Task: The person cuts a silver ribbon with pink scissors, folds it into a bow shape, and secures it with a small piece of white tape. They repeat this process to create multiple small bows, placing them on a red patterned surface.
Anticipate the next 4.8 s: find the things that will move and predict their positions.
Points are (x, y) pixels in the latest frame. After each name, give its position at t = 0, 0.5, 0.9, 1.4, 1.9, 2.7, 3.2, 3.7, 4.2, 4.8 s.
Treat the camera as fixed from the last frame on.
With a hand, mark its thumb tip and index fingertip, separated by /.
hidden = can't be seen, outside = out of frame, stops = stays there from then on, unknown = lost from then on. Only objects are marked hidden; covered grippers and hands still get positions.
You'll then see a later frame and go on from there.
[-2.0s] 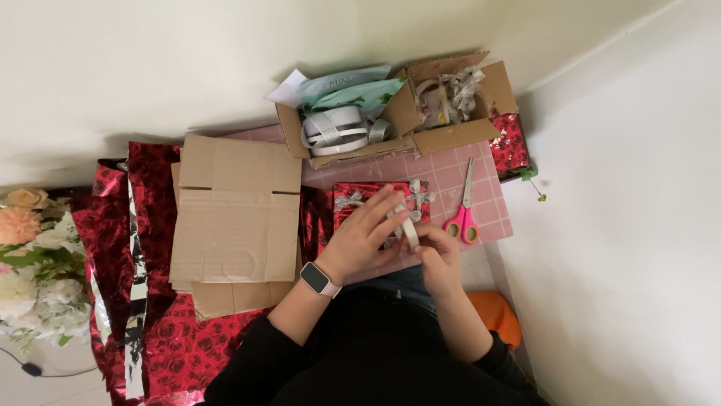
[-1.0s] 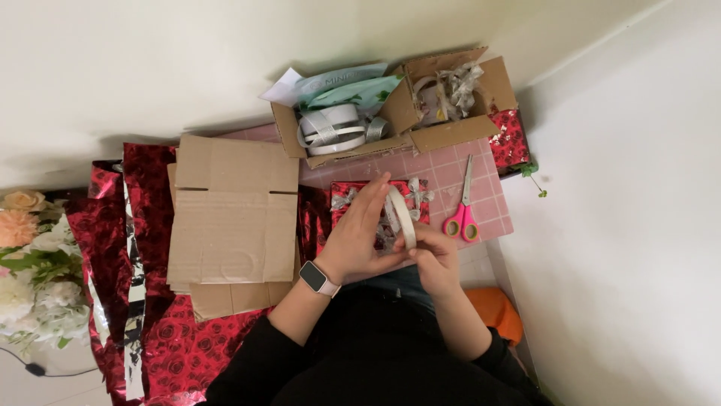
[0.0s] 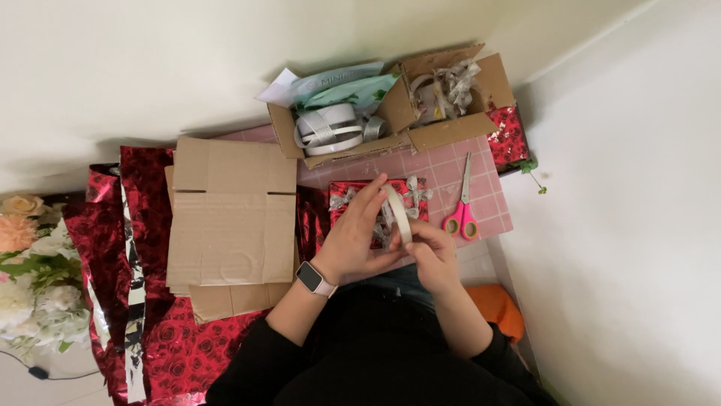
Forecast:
roll of clear tape: (395, 217) (399, 214) (399, 214) (398, 213) (398, 215) (395, 228) (408, 234) (448, 238) (469, 269) (458, 312)
left hand: (408, 251)/(390, 189) (405, 245)/(399, 197) (406, 242)/(396, 195) (404, 240)/(395, 193) (404, 239)/(395, 194) (410, 262)/(398, 197) (424, 280)/(417, 204) (474, 272)/(444, 202) (492, 307)/(473, 233) (479, 328)/(493, 230)
right hand: (404, 239)/(396, 238) (412, 236)/(403, 241) (413, 237)/(407, 240) (413, 241)/(405, 238) (409, 241)/(404, 241) (423, 236)/(418, 231) (435, 239)/(431, 239) (523, 271)/(517, 267) (526, 216)/(520, 222) (490, 211)/(489, 211)

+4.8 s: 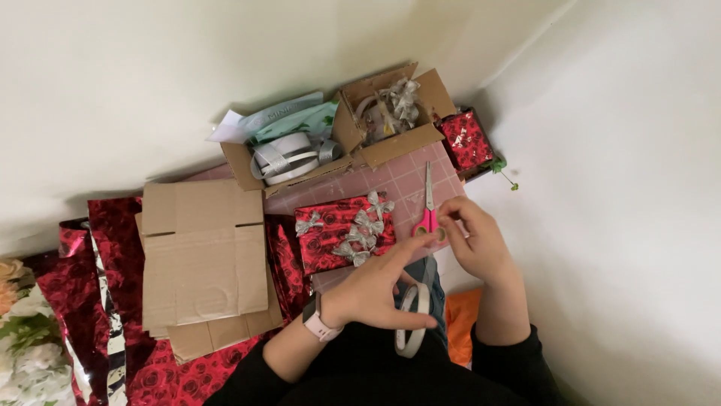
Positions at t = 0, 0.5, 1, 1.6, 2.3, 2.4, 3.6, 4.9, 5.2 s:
roll of clear tape: (412, 319) (403, 313) (403, 289) (385, 269) (395, 291) (402, 296) (427, 221) (411, 214) (411, 214)
pink-handled scissors: (429, 210) (429, 210) (429, 211) (470, 252) (460, 284) (478, 281) (432, 205) (416, 203) (416, 203)
left hand: (432, 332)/(438, 236) (417, 330)/(433, 237) (418, 311)/(421, 215) (403, 283)/(398, 191) (413, 310)/(427, 219) (416, 312)/(430, 224) (455, 234)/(452, 196) (298, 231)/(293, 218) (300, 228)/(293, 218)
right hand: (441, 218)/(440, 218) (434, 225)/(427, 228) (420, 234)/(433, 222) (484, 298)/(477, 253) (496, 320)/(472, 275) (502, 316)/(484, 272) (437, 238)/(439, 222) (330, 228)/(332, 207) (314, 226)/(309, 204)

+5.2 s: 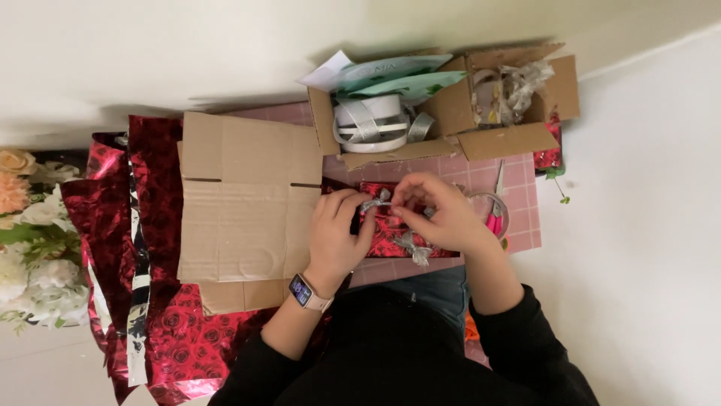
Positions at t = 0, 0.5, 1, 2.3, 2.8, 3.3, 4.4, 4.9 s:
left hand: (372, 208)/(370, 196) (369, 207)/(369, 199) (368, 206)/(366, 201) (367, 207)/(364, 195) (384, 224)/(379, 211) (380, 225)/(380, 210) (370, 203)/(368, 194) (367, 205)/(356, 189)
right hand: (394, 212)/(396, 187) (379, 204)/(369, 186) (380, 206)/(368, 189) (374, 201)/(367, 183) (375, 200)/(365, 182) (374, 200)/(363, 182) (377, 199)/(363, 187) (373, 196)/(359, 175)

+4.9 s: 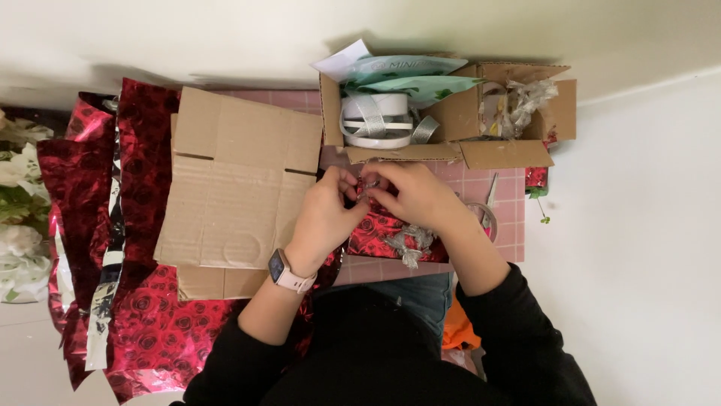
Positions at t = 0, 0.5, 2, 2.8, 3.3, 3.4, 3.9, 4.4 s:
roll of clear tape: (475, 224) (475, 224) (475, 224) (476, 232) (482, 231) (482, 230) (483, 227) (489, 192)
small silver ribbon bow: (367, 188) (363, 193) (365, 189) (377, 211) stops
left hand: (365, 202)/(356, 185) (366, 204)/(360, 178) (355, 174)/(355, 173) (358, 185)/(356, 179) (360, 197)/(361, 193) stops
right hand: (372, 193)/(361, 170) (371, 195)/(367, 170) (365, 200)/(363, 187) (488, 247)/(486, 229) (479, 248)/(490, 240) (475, 244)/(491, 234) (498, 244)/(512, 229) (509, 219)/(511, 207)

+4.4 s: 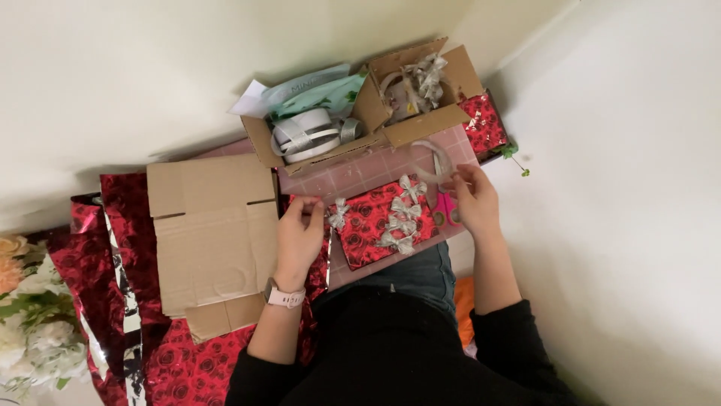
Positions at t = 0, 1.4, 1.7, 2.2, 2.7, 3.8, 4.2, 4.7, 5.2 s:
pink-handled scissors: (443, 194) (413, 258) (359, 256) (347, 256) (338, 246) (471, 200) (449, 192) (446, 186) (446, 186)
left hand: (317, 205)/(319, 201) (316, 204)/(317, 202) (318, 203)/(320, 202) (317, 201)/(320, 201) (316, 203)/(317, 201) (322, 210)/(322, 198) (322, 209)/(328, 202) (322, 209)/(326, 201) (332, 208)/(323, 200)
right hand: (457, 178)/(458, 167) (426, 291)/(411, 252) (372, 288)/(357, 254) (353, 279)/(346, 256) (336, 267)/(336, 247) (467, 221)/(478, 201) (442, 213)/(449, 206) (398, 211)/(394, 204) (345, 213)/(344, 212)

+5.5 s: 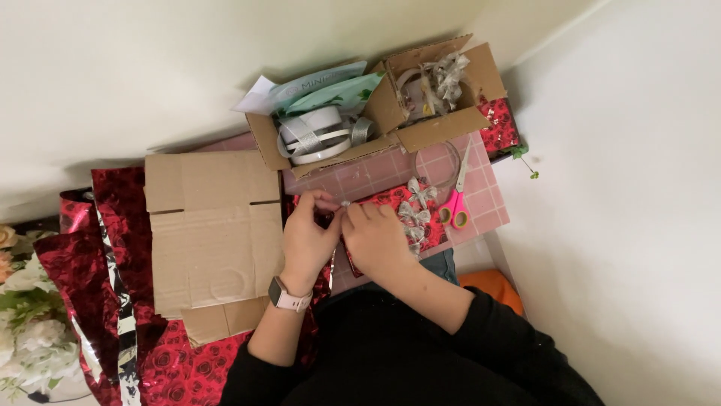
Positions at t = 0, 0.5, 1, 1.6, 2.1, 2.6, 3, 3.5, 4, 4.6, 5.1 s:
left hand: (343, 212)/(331, 201) (349, 212)/(345, 197) (408, 231)/(420, 211) (412, 236)/(420, 215) (418, 242)/(422, 219) (417, 237)/(420, 214) (429, 214)/(440, 208) (472, 186)/(475, 183) (483, 185)/(488, 179) (487, 131)/(491, 120) (458, 145)/(448, 99)
right hand: (349, 227)/(349, 222) (408, 234)/(384, 215) (445, 225)/(419, 209) (449, 220)/(421, 204) (447, 230)/(421, 205) (443, 229)/(429, 186) (439, 206)/(434, 187) (482, 189)/(481, 177) (492, 178)/(493, 171) (482, 161)/(486, 146) (467, 99)/(463, 88)

